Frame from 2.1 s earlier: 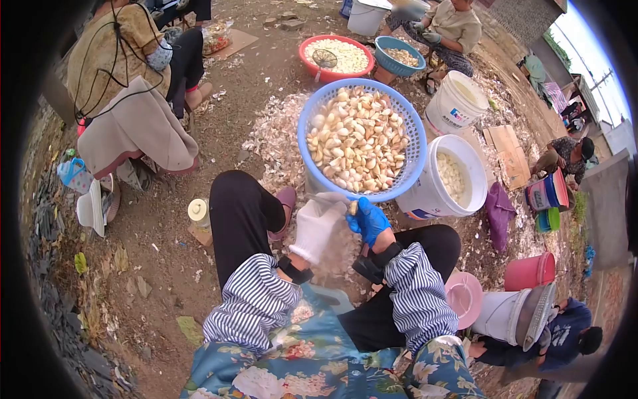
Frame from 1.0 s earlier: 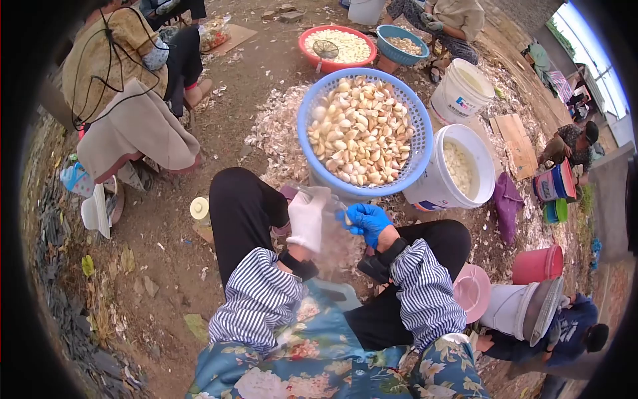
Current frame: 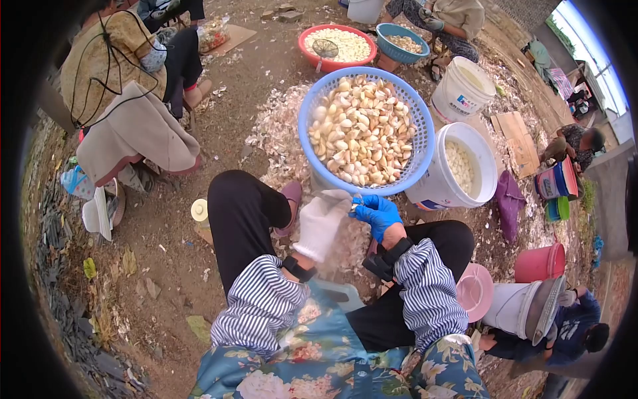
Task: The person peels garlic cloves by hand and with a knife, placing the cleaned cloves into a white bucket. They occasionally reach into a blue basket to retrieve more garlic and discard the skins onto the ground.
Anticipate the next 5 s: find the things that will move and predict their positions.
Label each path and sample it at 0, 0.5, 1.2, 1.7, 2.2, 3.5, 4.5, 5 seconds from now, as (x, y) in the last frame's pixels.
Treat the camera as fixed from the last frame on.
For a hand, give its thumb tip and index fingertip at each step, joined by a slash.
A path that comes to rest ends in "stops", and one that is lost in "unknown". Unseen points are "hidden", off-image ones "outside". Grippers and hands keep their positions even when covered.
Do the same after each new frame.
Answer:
small metal knife: (342, 200) (331, 202) (324, 195) (314, 195) (323, 194) (337, 200) stops
garlic clove: (354, 207) (344, 221) (357, 204) (352, 209) (352, 208) (354, 210) (356, 207) (357, 205)
left hand: (346, 203)/(347, 197) (337, 197)/(337, 195) (344, 200)/(344, 193) (329, 196)/(332, 191) (333, 196)/(335, 201) (354, 209)/(352, 205) (345, 197)/(351, 200) (353, 205)/(350, 207)
right hand: (357, 209)/(356, 201) (346, 222)/(343, 201) (359, 209)/(355, 192) (354, 213)/(349, 196) (353, 213)/(353, 197) (358, 210)/(356, 204) (355, 235)/(346, 219) (360, 210)/(354, 201)

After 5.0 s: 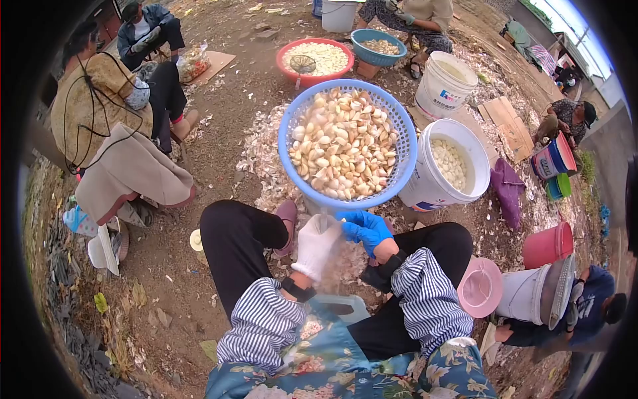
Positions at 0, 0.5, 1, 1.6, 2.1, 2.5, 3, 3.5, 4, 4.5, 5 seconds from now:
small metal knife: (324, 221) hidden hidden (304, 217) (335, 243) (345, 253) (341, 251) (333, 246) (326, 241) (318, 235) (324, 234)
garlic clove: (342, 220) (428, 162) hidden hidden hidden hidden hidden hidden hidden hidden hidden
garlic clove: hidden hidden hidden (360, 180) (355, 203) (351, 222) (346, 246) (347, 242) (348, 238) (350, 235) (347, 240)
left hand: (338, 221)/(335, 223) (322, 215)/(326, 211) (335, 215)/(341, 213) (315, 212)/(330, 221) (349, 247)/(349, 254) (357, 257)/(357, 263) (355, 265)/(353, 266) (343, 244)/(353, 245) (363, 254)/(362, 249) (336, 240)/(337, 230) (335, 236)/(338, 232)
right hand: (345, 225)/(339, 216) (432, 160)/(429, 153) (382, 117)/(380, 101) (366, 170)/(356, 174) (349, 247)/(343, 235) (352, 249)/(349, 237) (350, 252)/(345, 244) (335, 249)/(331, 242) (336, 245)/(330, 237) (357, 234)/(351, 226) (352, 239)/(347, 233)

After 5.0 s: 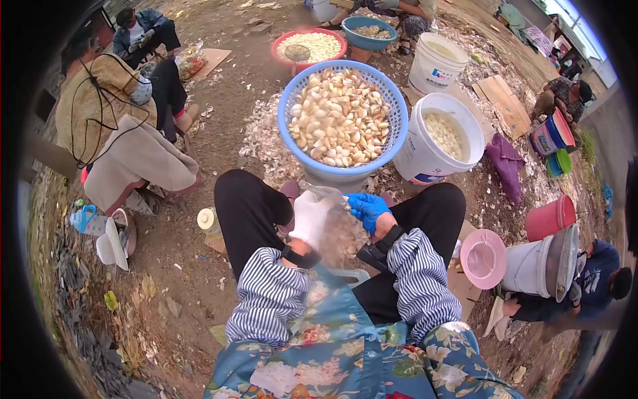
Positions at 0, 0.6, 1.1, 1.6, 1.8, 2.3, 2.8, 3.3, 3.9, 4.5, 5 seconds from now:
small metal knife: (323, 195) (326, 192) (317, 192) (310, 190) (315, 188) (319, 195) (323, 192) (310, 190) (321, 192) (327, 196) hidden
garlic clove: (346, 202) (353, 194) (348, 195) (347, 196) (347, 198) (344, 205) (348, 202) (341, 212) (348, 198) (367, 184) hidden
left hand: (334, 196)/(336, 192) (341, 197)/(343, 190) (327, 190)/(329, 187) (314, 187)/(312, 182) (330, 192)/(329, 184) (330, 193)/(331, 189) (333, 195)/(334, 191) (321, 191)/(322, 188) (336, 194)/(335, 185) (340, 204)/(332, 205) (341, 201)/(335, 202)
right hand: (350, 201)/(346, 197) (359, 196)/(353, 187) (354, 195)/(346, 188) (349, 202)/(344, 192) (349, 206)/(345, 192) (345, 209)/(342, 195) (347, 208)/(345, 194) (341, 218)/(336, 191) (352, 196)/(347, 193) (371, 184)/(366, 177) (442, 101)/(459, 86)

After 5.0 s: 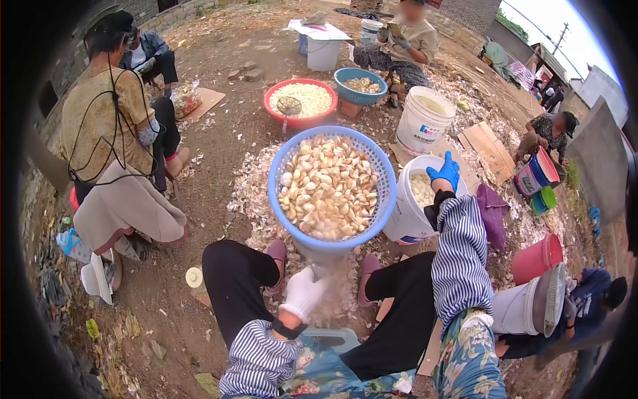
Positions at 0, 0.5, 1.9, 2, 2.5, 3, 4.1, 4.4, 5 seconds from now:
small metal knife: hidden hidden (306, 266) (316, 269) (316, 270) (299, 267) (287, 265) (299, 266) (295, 266)
garlic clove: hidden hidden (334, 262) (334, 266) (333, 276) (323, 277) (326, 275) (331, 268) (326, 273)
left hand: (329, 277)/(323, 276) (331, 276)/(325, 275) (320, 271)/(322, 262) (324, 274)/(325, 264) (321, 269)/(322, 264) (294, 259)/(293, 258) (287, 258)/(287, 254) (309, 264)/(308, 257) (303, 262)/(306, 259)
right hand: (430, 170)/(448, 153) (364, 188)/(361, 175) (339, 260)/(332, 255) (339, 261)/(333, 257) (333, 265)/(329, 266) (328, 278)/(323, 273) (331, 275)/(323, 267) (335, 269)/(329, 260) (332, 273)/(322, 265)

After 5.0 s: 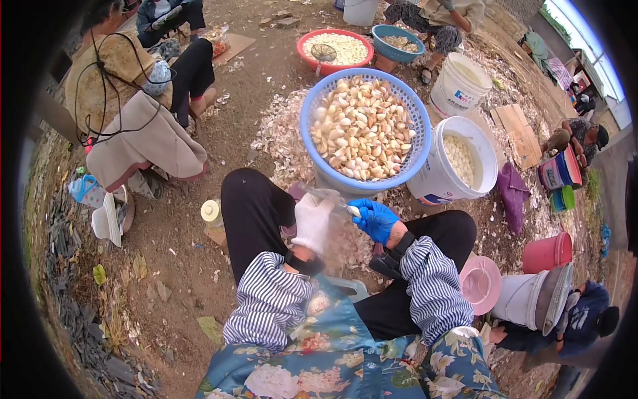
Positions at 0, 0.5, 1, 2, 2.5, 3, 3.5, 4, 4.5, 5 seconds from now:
small metal knife: (323, 199) (342, 209) (337, 202) (326, 190) (327, 192) (323, 193) (318, 197) (322, 197) (318, 192) (325, 194)
garlic clove: hidden hidden hidden (366, 180) (358, 194) (355, 197) (348, 203) stops
left hand: (332, 196)/(335, 193) (345, 204)/(346, 202) (350, 204)/(346, 206) (339, 192)/(339, 185) (342, 196)/(343, 188) (335, 193)/(338, 187) (330, 196)/(332, 192) (324, 195)/(327, 191) (326, 190)/(326, 187) (333, 193)/(335, 189)
right hand: (361, 211)/(351, 202) (368, 197)/(358, 196) (417, 150)/(421, 130) (371, 180)/(365, 174) (366, 196)/(360, 187) (362, 198)/(357, 190) (355, 203)/(343, 193) (355, 198)/(350, 191) (357, 200)/(352, 192) (354, 202)/(352, 196)

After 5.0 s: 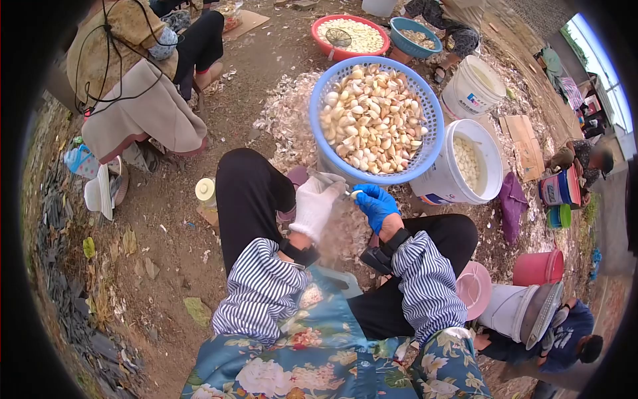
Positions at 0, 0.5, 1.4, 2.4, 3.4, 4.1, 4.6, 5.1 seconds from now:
garlic clove: (356, 194) (354, 205) (360, 193) (358, 196) (370, 188) (372, 191) (366, 195) hidden
left hand: (339, 184)/(341, 180) (333, 190)/(336, 188) (319, 181)/(324, 179) (348, 189)/(350, 181) (336, 184)/(336, 185) (338, 184)/(339, 187) (339, 185)/(339, 187) (347, 187)/(346, 189)
right hand: (359, 195)/(357, 189) (359, 207)/(352, 198) (365, 194)/(357, 183) (364, 199)/(356, 185) (375, 190)/(366, 176) (379, 193)/(367, 179) (372, 190)/(367, 182) (428, 148)/(427, 140)

